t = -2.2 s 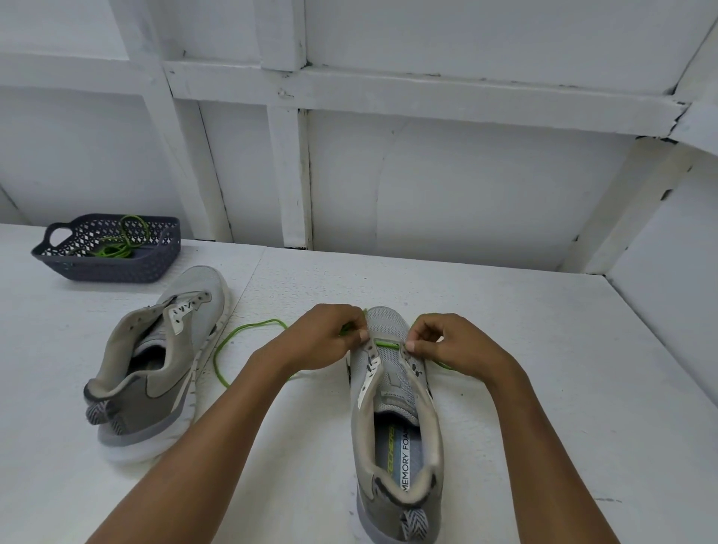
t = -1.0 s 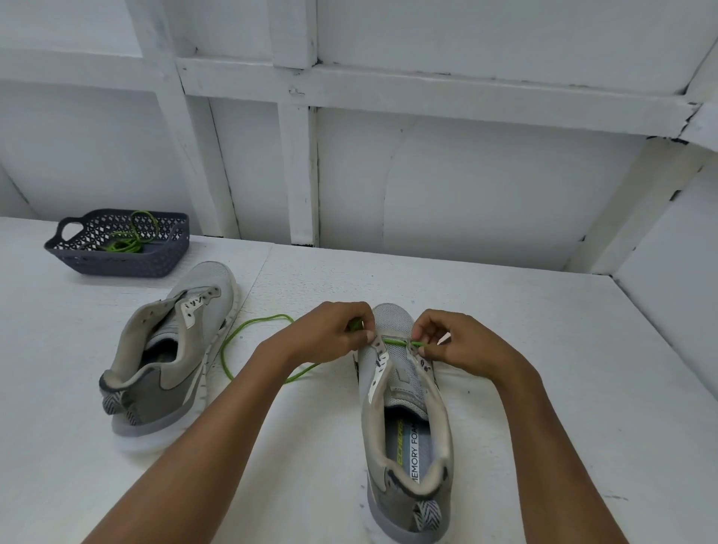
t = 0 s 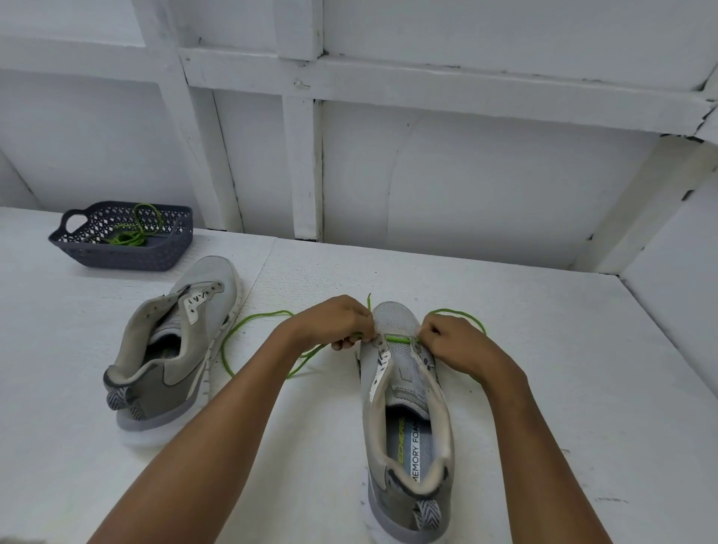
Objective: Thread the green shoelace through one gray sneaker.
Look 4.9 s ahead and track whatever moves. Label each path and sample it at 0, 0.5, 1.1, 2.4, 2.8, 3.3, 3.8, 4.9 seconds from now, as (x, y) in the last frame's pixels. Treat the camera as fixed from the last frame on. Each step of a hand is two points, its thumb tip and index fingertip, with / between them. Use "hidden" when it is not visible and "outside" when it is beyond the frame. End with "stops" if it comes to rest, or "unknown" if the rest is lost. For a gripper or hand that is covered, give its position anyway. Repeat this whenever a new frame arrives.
green shoelace: (397, 339) (395, 338) (396, 339) (419, 342) (423, 342) (414, 342) (406, 340) (420, 341)
left hand: (369, 333)/(363, 342) (345, 285)/(358, 285) (376, 331)/(378, 336) (418, 344)/(409, 350) (391, 340)/(401, 338) (395, 335)/(397, 333) (359, 298)/(363, 298) (400, 317)/(402, 314)
right hand: (422, 331)/(428, 345) (417, 322)/(427, 332) (431, 351)/(424, 358) (428, 344)/(422, 355) (481, 320)/(478, 320) (435, 333)/(439, 340) (428, 335)/(430, 345) (437, 360)/(443, 365)

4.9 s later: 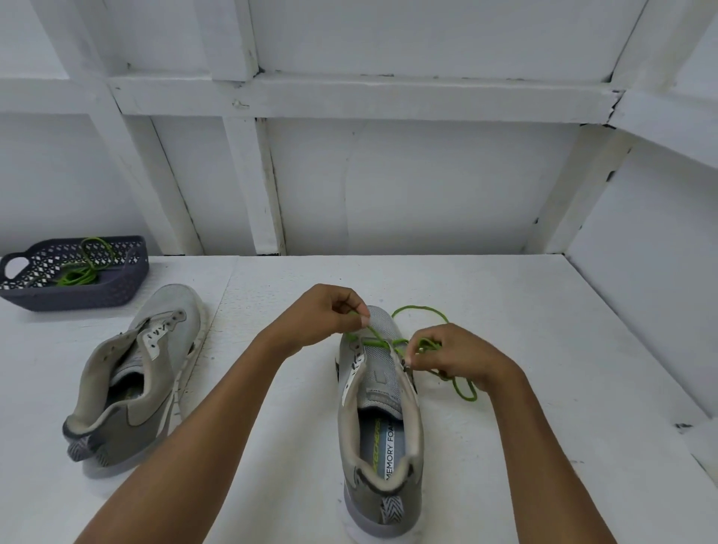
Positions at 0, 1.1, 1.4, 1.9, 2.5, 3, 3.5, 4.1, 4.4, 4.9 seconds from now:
left hand: (363, 322)/(365, 319) (369, 333)/(381, 337) (354, 329)/(375, 332) (362, 324)/(373, 337) (364, 333)/(367, 331) (367, 323)/(378, 335) (382, 343)/(379, 345) (361, 327)/(376, 333) (360, 327)/(373, 332) (362, 323)/(373, 323)
right hand: (403, 359)/(409, 363) (391, 352)/(400, 357) (396, 353)/(396, 351) (415, 339)/(405, 342) (390, 348)/(398, 353) (417, 345)/(408, 348) (393, 340)/(402, 355) (409, 352)/(413, 353) (427, 364)/(424, 362) (414, 338)/(404, 340)

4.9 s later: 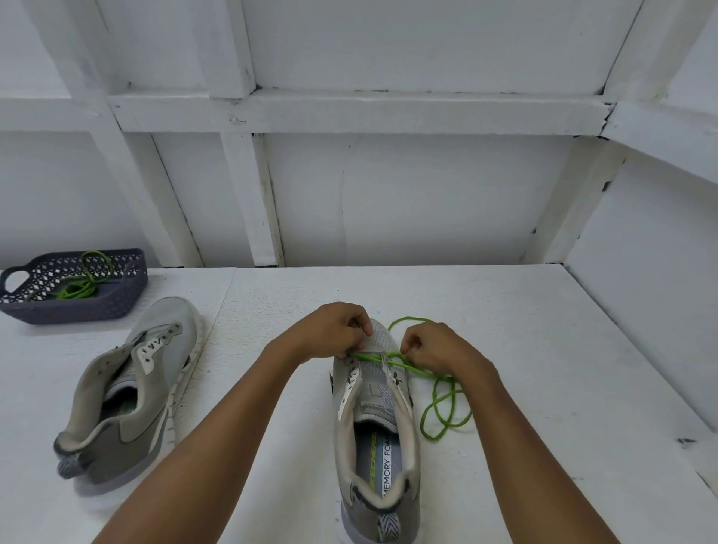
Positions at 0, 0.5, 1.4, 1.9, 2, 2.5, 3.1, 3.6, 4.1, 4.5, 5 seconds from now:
green shoelace: (390, 359) (405, 362) (409, 363) (397, 361) (396, 360) (394, 360) (375, 358) (374, 357) (373, 357) (368, 358) (362, 356)
left hand: (358, 336)/(369, 336) (366, 307)/(376, 299) (361, 280)/(358, 304) (304, 262)/(302, 272) (314, 283)/(312, 292) (335, 309)/(338, 317) (362, 324)/(362, 330) (365, 318)/(360, 327) (367, 324)/(362, 334) (364, 341)/(355, 349) (368, 360)/(338, 376)
right hand: (411, 351)/(401, 352) (411, 299)/(410, 304) (441, 273)/(435, 280) (437, 296)/(434, 309) (442, 303)/(441, 307) (426, 309)/(421, 316) (362, 327)/(360, 308) (367, 326)/(367, 325) (368, 328)/(367, 330) (366, 344)/(360, 345) (371, 354)/(370, 359)

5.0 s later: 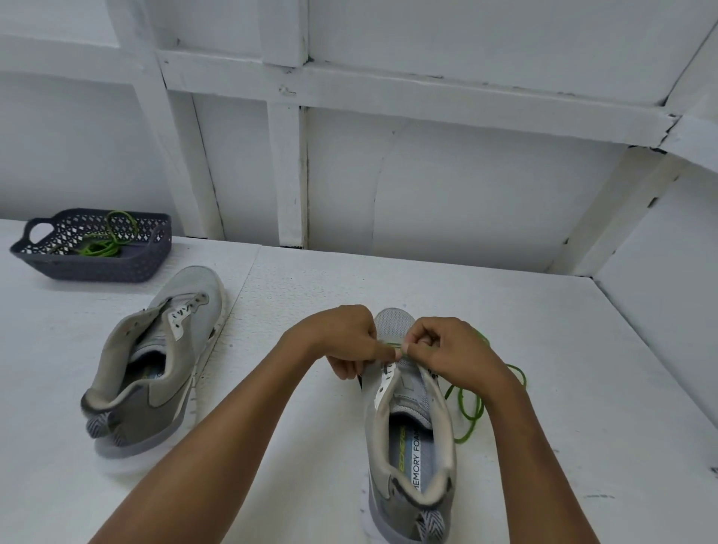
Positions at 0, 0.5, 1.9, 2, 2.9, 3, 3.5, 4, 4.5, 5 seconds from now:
left hand: (401, 351)/(366, 364) (363, 348)/(364, 362) (362, 306)/(360, 314) (344, 273)/(341, 284) (358, 312)/(360, 319) (338, 277)/(333, 287) (359, 356)/(354, 361) (375, 344)/(375, 349) (377, 338)/(375, 348) (375, 335)/(369, 350)
right hand: (405, 346)/(404, 350) (392, 347)/(390, 352) (441, 374)/(444, 359) (439, 376)/(440, 371) (444, 364)/(450, 376) (444, 365)/(449, 376) (444, 369)/(450, 380) (404, 347)/(402, 348) (404, 351)/(404, 348) (405, 351)/(408, 346)

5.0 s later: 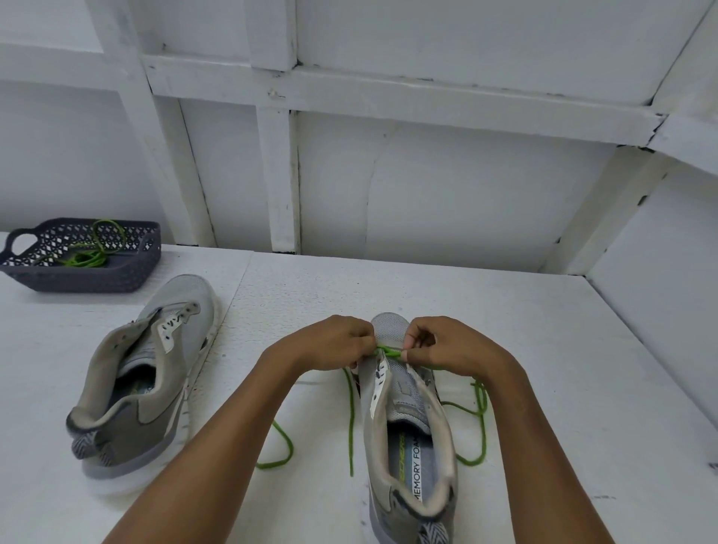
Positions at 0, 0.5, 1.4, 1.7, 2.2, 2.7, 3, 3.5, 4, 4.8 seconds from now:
green shoelace: (390, 352) (389, 354) (390, 359) (398, 359) (402, 358) (419, 365) (420, 370) (424, 368) (407, 356) (409, 356)
left hand: (371, 341)/(365, 356) (342, 330)/(345, 333) (336, 347)/(363, 339) (396, 333)/(390, 348) (410, 338)/(407, 352) (411, 357)/(399, 365) (407, 363)/(401, 375) (409, 370)/(402, 378) (372, 312)/(378, 316) (377, 298)/(365, 314)
right hand: (402, 356)/(404, 351) (408, 352)/(432, 365) (435, 371)/(429, 378) (438, 373)/(430, 376) (438, 374)/(429, 376) (438, 374)/(428, 375) (438, 374)/(427, 374) (435, 375)/(426, 372) (466, 337)/(464, 347) (435, 371)/(439, 380)

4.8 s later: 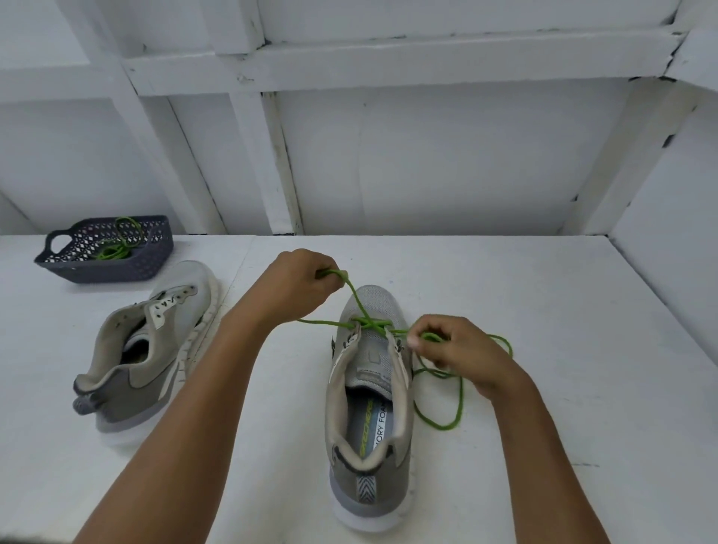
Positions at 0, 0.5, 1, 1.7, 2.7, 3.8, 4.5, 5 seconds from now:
green shoelace: (378, 326) (380, 325) (389, 330) (392, 331) (398, 335) (396, 336) (386, 327) (385, 327)
left hand: (344, 271)/(335, 287) (357, 293)/(370, 297) (360, 319)/(373, 313) (359, 314)/(375, 317) (364, 305)/(376, 309) (366, 233)/(379, 254) (367, 242)/(376, 252) (286, 252)/(297, 254)
right hand: (405, 340)/(408, 349) (408, 341)/(412, 350) (424, 308)/(428, 323) (428, 354)/(427, 364) (455, 334)/(447, 337) (436, 284)/(441, 285) (435, 281)/(436, 282) (487, 260)/(482, 272)

